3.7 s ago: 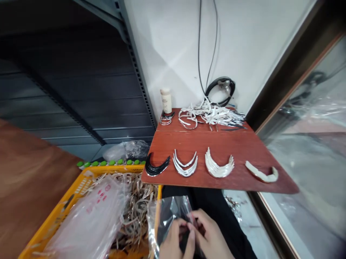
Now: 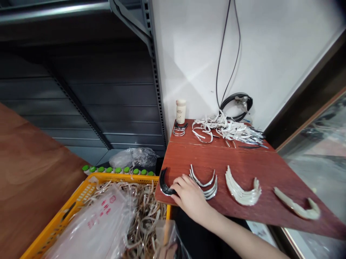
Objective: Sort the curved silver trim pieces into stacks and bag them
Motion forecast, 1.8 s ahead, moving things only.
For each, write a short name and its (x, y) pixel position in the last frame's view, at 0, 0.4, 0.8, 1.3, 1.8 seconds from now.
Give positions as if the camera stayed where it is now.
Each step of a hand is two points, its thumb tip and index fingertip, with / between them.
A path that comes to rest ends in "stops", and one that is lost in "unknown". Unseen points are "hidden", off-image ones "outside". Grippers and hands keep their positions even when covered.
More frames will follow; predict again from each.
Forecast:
stack of black curved trim pieces: (165, 189) (162, 195) (160, 195) (162, 255) outside
clear plastic bag: hidden hidden (175, 252) outside (170, 249)
right hand: (172, 196)/(171, 189) (174, 197)/(171, 196) (162, 209)/(164, 195) (172, 241)/(172, 240) outside

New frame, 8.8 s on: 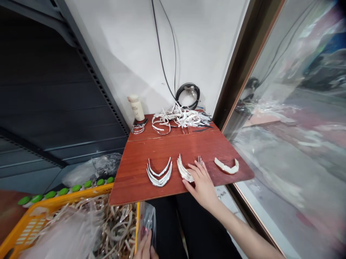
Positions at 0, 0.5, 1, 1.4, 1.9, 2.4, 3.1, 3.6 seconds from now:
thick stack of silver curved trim pieces: (188, 174) (186, 182) (179, 212) (164, 251) (163, 248) (162, 249) outside outside
clear plastic bag with red print: hidden hidden hidden (148, 232) (144, 237) (136, 251) outside outside
right hand: (186, 180)/(186, 170) (188, 190)/(183, 183) (185, 225)/(178, 218) outside (170, 234)/(171, 223) (152, 237)/(161, 246) outside unknown

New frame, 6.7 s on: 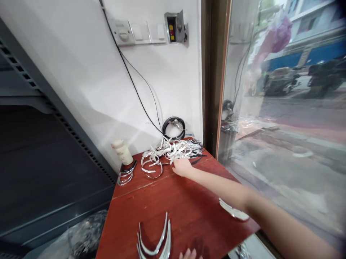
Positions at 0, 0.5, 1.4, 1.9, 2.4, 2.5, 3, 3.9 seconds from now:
single curved silver trim piece: hidden (175, 152) (158, 206) (152, 239) (155, 242) (155, 241) (156, 251) hidden
right hand: (174, 166)/(176, 164) (177, 148)/(175, 152) (166, 205)/(164, 207) (157, 252)/(155, 238) (160, 244)/(157, 241) (161, 238)/(160, 239) (161, 235)/(162, 231) (166, 178)/(166, 185)

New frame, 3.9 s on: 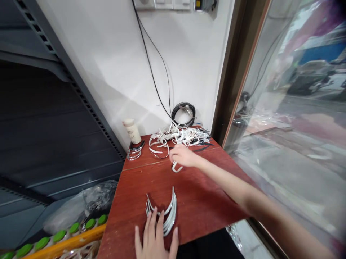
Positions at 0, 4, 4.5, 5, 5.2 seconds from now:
single curved silver trim piece: hidden (168, 111) (158, 151) (158, 215) (159, 218)
right hand: (173, 157)/(172, 164) (167, 124)/(165, 126) (167, 152)/(165, 153) (163, 215)/(164, 214) (163, 218)/(163, 215)

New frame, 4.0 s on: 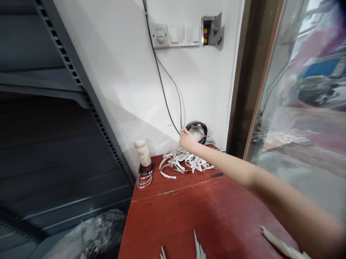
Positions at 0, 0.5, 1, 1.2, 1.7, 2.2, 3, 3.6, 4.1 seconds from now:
loose stack of silver curved trim pieces: (198, 252) (198, 252) (198, 252) (198, 252) (198, 252) (198, 252) outside outside hidden
single curved silver trim piece: (182, 131) (175, 179) outside outside outside outside hidden hidden hidden
right hand: (182, 144)/(179, 147) (186, 179)/(184, 181) outside outside outside outside outside outside unknown

